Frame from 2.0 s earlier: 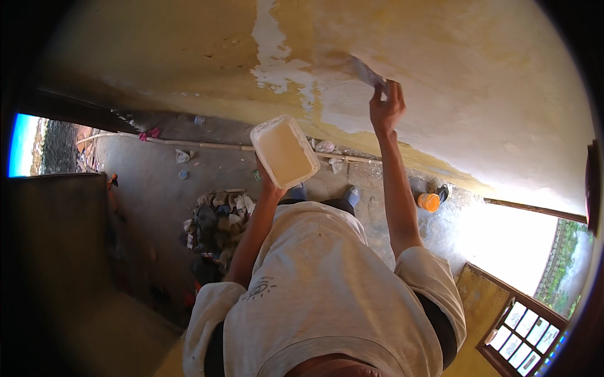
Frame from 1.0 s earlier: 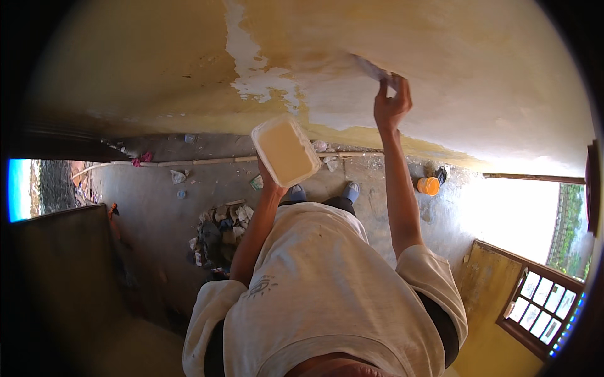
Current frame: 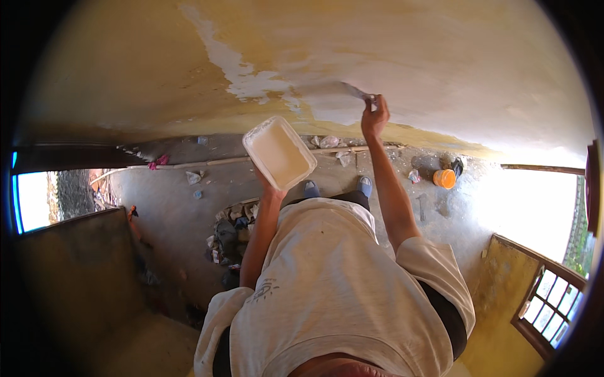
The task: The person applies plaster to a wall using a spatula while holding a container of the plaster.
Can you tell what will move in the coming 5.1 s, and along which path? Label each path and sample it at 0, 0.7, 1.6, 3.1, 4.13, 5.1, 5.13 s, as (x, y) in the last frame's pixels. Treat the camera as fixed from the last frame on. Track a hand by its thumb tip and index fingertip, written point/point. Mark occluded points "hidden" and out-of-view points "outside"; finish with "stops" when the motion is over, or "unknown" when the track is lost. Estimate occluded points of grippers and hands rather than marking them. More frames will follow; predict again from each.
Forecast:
metal plastering spatula: (358, 92) (323, 112) (314, 110) (380, 89) (339, 105) (349, 107) (337, 108)
right hand: (370, 98)/(373, 98) (326, 112)/(328, 110) (319, 112)/(321, 111) (383, 99)/(388, 99) (346, 111)/(349, 108) (357, 115)/(360, 115) (345, 116)/(348, 114)

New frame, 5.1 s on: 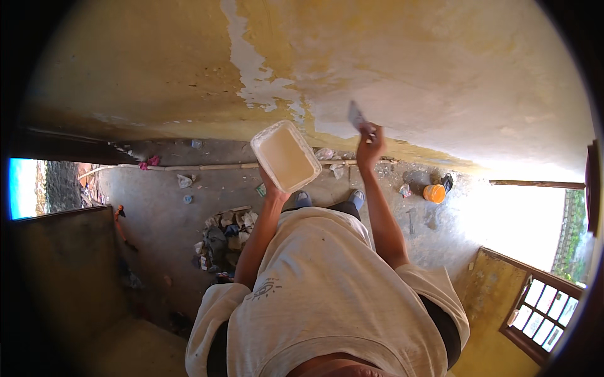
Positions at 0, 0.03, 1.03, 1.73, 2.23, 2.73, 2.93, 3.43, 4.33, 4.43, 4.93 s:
white rectangular plaster container: (286, 156) (285, 156) (326, 151) (293, 159) (355, 156) (378, 163) (383, 165) (375, 165) (315, 210) (307, 212) (300, 182)
metal plastering spatula: (358, 118) (347, 118) (429, 127) (347, 103) (437, 120) (450, 136) (446, 116) (475, 142) (328, 128) (321, 122) (371, 114)
left hand: (265, 154)/(280, 143) (265, 155)/(280, 143) (304, 150)/(319, 139) (268, 164)/(284, 147) (336, 150)/(350, 143) (363, 157)/(375, 150) (367, 159)/(379, 151) (359, 162)/(371, 151) (297, 225)/(302, 202) (288, 227)/(295, 204) (278, 190)/(290, 175)
right hand: (365, 126)/(368, 125) (354, 125)/(356, 124) (431, 138)/(433, 139) (355, 109)/(360, 110) (441, 128)/(444, 132) (453, 145)/(456, 148) (453, 122)/(458, 129) (477, 148)/(479, 147) (328, 129)/(333, 128) (326, 126)/(329, 124) (378, 122)/(384, 123)

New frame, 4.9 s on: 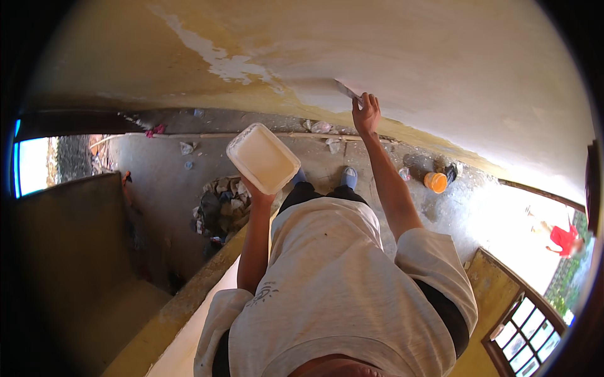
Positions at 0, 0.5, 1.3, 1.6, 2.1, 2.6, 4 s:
white rectangular plaster container: (263, 159) (332, 149) (327, 166) (310, 183) (288, 182) (308, 159) (357, 159)
metal plastering spatula: (348, 90) (447, 113) (356, 95) (311, 91) (261, 70) (341, 58) (380, 156)
left hand: (240, 166)/(255, 151) (309, 142)/(330, 131) (308, 177)/(316, 155) (320, 194)/(297, 170) (274, 195)/(273, 173) (283, 161)/(299, 143) (332, 144)/(358, 130)
right hand: (356, 99)/(363, 100) (452, 123)/(458, 127) (366, 103)/(371, 102) (318, 96)/(329, 96) (267, 74)/(271, 72) (347, 67)/(358, 72) (390, 155)/(394, 152)

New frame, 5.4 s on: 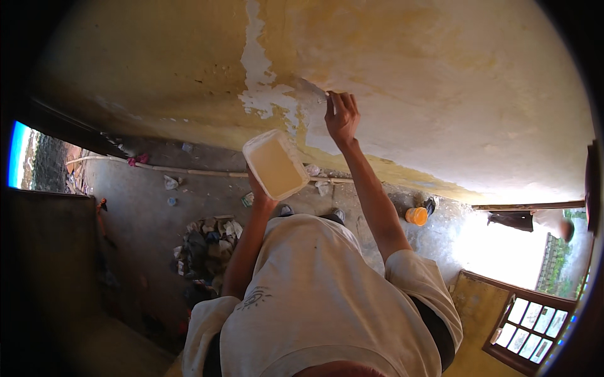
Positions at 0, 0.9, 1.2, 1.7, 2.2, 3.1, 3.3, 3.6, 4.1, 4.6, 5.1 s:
white rectangular plaster container: (276, 165) (256, 182) (248, 199) (270, 169) stops
metal plastering spatula: (316, 90) (306, 142) (310, 133) (349, 71) (316, 102) (330, 80) (371, 71) (326, 125) (337, 45) (331, 85) (323, 118)
left hand: (251, 161)/(267, 150) (232, 184)/(246, 173) (225, 204)/(238, 191) (247, 166)/(262, 156) (242, 164)/(257, 153) (254, 159)/(269, 148) (252, 162)/(267, 151) stops
right hand: (331, 99)/(331, 95) (309, 145)/(306, 142) (315, 139)/(310, 134) (352, 76)/(350, 71) (325, 109)/(328, 103) (344, 84)/(344, 80) (377, 86)/(382, 83) (330, 129)/(325, 124) (350, 52)/(352, 48) (343, 88)/(344, 85) (332, 121)/(333, 116)

